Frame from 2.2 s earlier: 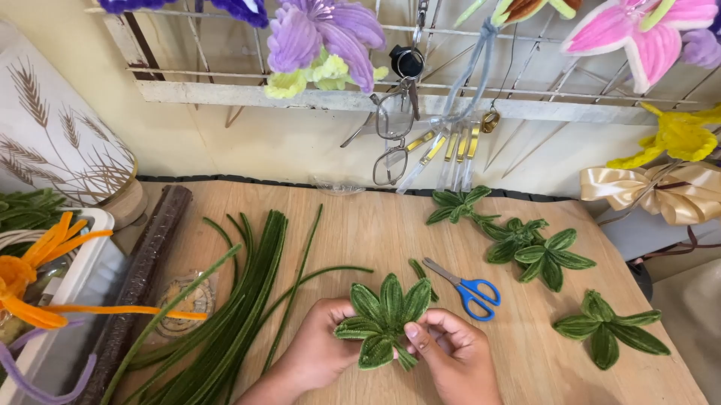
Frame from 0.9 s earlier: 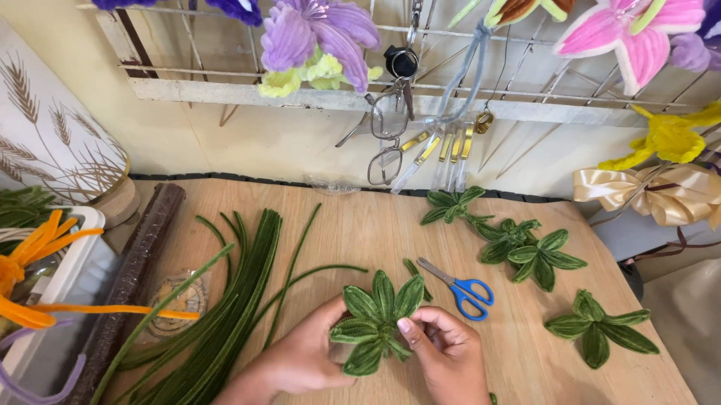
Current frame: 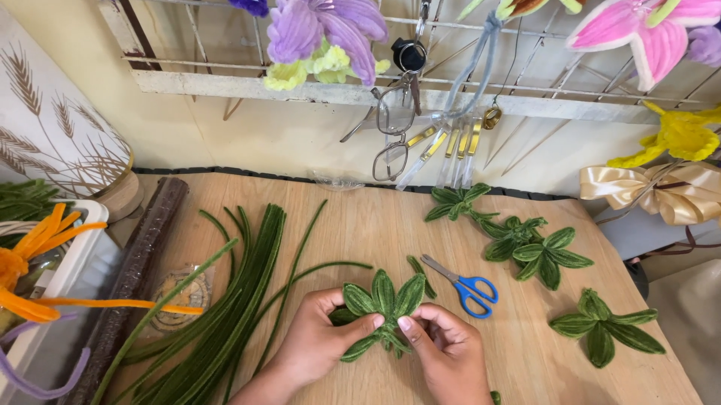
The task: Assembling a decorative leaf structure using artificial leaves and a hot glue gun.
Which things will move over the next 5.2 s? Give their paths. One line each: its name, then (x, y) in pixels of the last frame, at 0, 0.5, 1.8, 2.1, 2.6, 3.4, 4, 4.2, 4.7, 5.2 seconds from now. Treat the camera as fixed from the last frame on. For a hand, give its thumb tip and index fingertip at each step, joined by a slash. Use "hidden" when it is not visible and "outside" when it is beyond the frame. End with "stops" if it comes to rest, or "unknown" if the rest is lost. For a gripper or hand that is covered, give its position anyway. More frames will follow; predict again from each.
right hand: (405, 322)/(406, 323) (404, 324)/(405, 326) (401, 327)/(393, 315) (398, 328)/(392, 317) (399, 328)/(392, 320) (399, 328)/(392, 316) (399, 327)/(394, 323) (399, 327)/(393, 320) (399, 326)/(394, 323) (399, 320)/(400, 330)

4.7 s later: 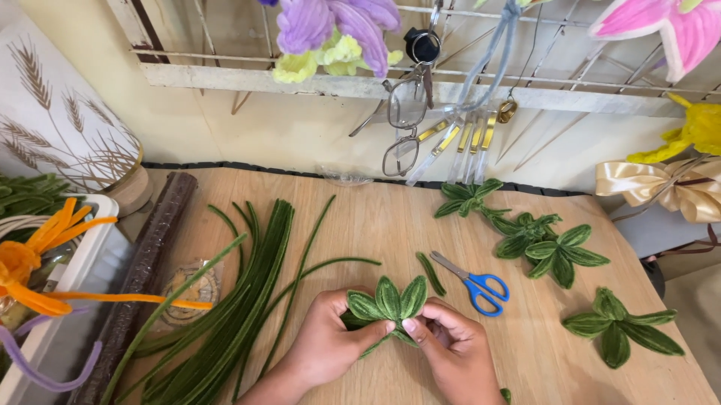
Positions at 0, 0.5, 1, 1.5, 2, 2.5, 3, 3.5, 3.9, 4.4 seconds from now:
green pipe-cleaner leaf cluster: (388, 315) (386, 309) (384, 304) (382, 300) (382, 301) (382, 302) (383, 303) (383, 303) (390, 317) (393, 318)
left hand: (395, 321)/(393, 321) (394, 316)/(388, 319) (390, 309)/(391, 304) (389, 306)/(392, 298) (390, 306)/(391, 302) (390, 307)/(389, 304) (391, 310)/(385, 310) (392, 309)/(390, 303) (381, 307)/(392, 307) (386, 313)/(393, 313)
right hand: (407, 323)/(402, 320) (407, 317)/(409, 327) (405, 310)/(402, 311) (402, 305)/(399, 309) (403, 306)/(399, 306) (404, 307)/(401, 311) (402, 308)/(402, 315) (404, 308)/(401, 315) (407, 316)/(400, 302) (403, 320)/(401, 306)

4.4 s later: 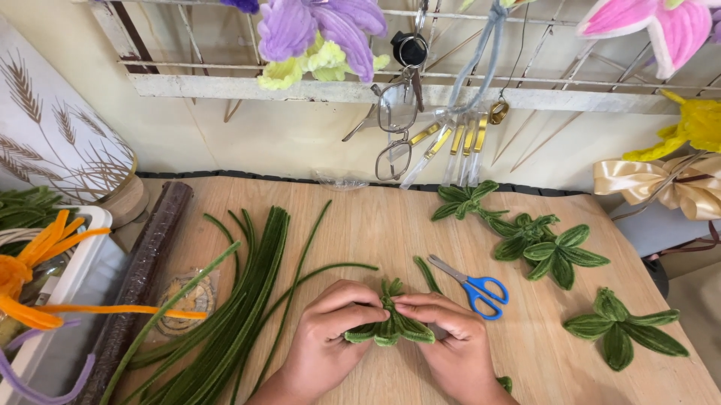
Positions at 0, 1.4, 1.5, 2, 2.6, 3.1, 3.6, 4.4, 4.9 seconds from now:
green pipe-cleaner leaf cluster: (389, 323) (380, 308) stops
left hand: (381, 318)/(388, 318) (388, 314)/(384, 313) (387, 313)/(384, 310) (388, 315)/(380, 308) (387, 315)/(383, 310) (390, 316)/(382, 318) (385, 314)/(387, 318) (377, 311)/(384, 315) (382, 313)/(372, 323)
right hand: (399, 324)/(397, 310) (397, 319)/(392, 312) (400, 319)/(402, 318) (401, 316)/(399, 323) (398, 318)/(397, 321) (400, 317)/(401, 325) stops

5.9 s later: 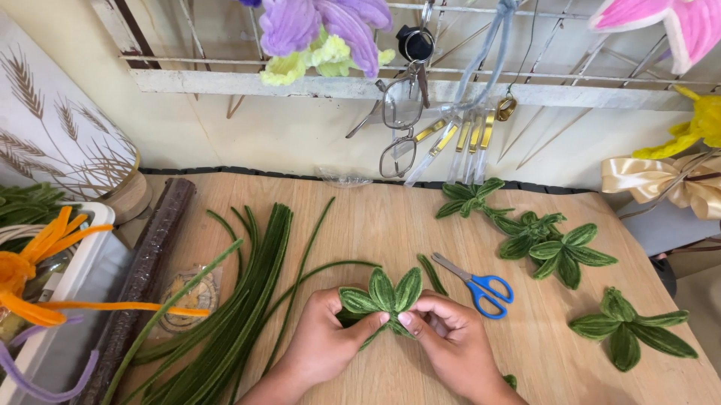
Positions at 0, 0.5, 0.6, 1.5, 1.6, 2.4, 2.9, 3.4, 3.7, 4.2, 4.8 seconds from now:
right hand: (403, 317)/(406, 326) (404, 317)/(407, 327) (405, 317)/(403, 322) (405, 317)/(400, 318) (404, 318)/(399, 317) (405, 315)/(407, 327) (403, 319)/(401, 325) (404, 320)/(400, 324) (405, 317)/(398, 317) (401, 322)/(392, 311) (402, 323)/(392, 311)

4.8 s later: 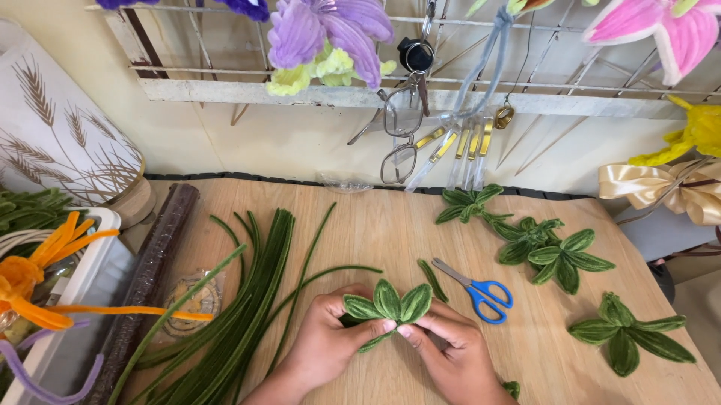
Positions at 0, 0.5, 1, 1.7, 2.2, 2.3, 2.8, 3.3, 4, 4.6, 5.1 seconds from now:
green pipe-cleaner leaf cluster: (386, 313) (389, 312) (387, 313) (402, 301) (397, 305) (395, 309) (390, 314) (390, 314) (390, 314) (390, 311) (399, 302)
left hand: (394, 323)/(389, 322) (398, 322)/(391, 322) (393, 319)/(389, 322) (370, 296)/(377, 306) (396, 320)/(397, 308) (398, 321)/(398, 318) (395, 320)/(395, 321) (394, 321)/(394, 322) (393, 321)/(393, 324) (395, 319)/(395, 323) (371, 296)/(379, 312)
right hand: (403, 327)/(393, 315) (405, 321)/(402, 327) (403, 324)/(388, 314) (420, 309)/(416, 320) (411, 316)/(407, 319) (409, 319)/(399, 313) (404, 327)/(395, 320) (404, 327)/(393, 319) (403, 327)/(393, 321) (404, 324)/(394, 312) (414, 315)/(409, 318)

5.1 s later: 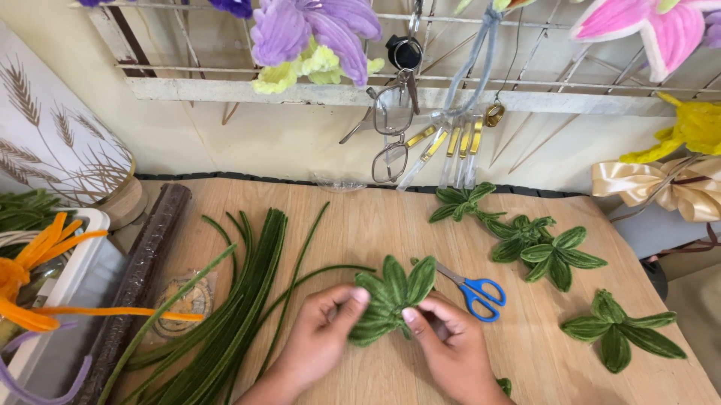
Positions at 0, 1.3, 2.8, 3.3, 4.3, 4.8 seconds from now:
green pipe-cleaner leaf cluster: (393, 300) (382, 312) (381, 316) (388, 311) (381, 303) (383, 304)
left hand: (365, 295)/(373, 311) (396, 331)/(391, 323) (370, 328)/(376, 335) (370, 325)/(379, 328) (382, 326)/(391, 338) (384, 323)/(391, 326)
right hand: (407, 313)/(403, 316) (396, 323)/(390, 325) (406, 322)/(394, 319) (402, 324)/(393, 312) (394, 332)/(397, 329) (402, 328)/(403, 323)

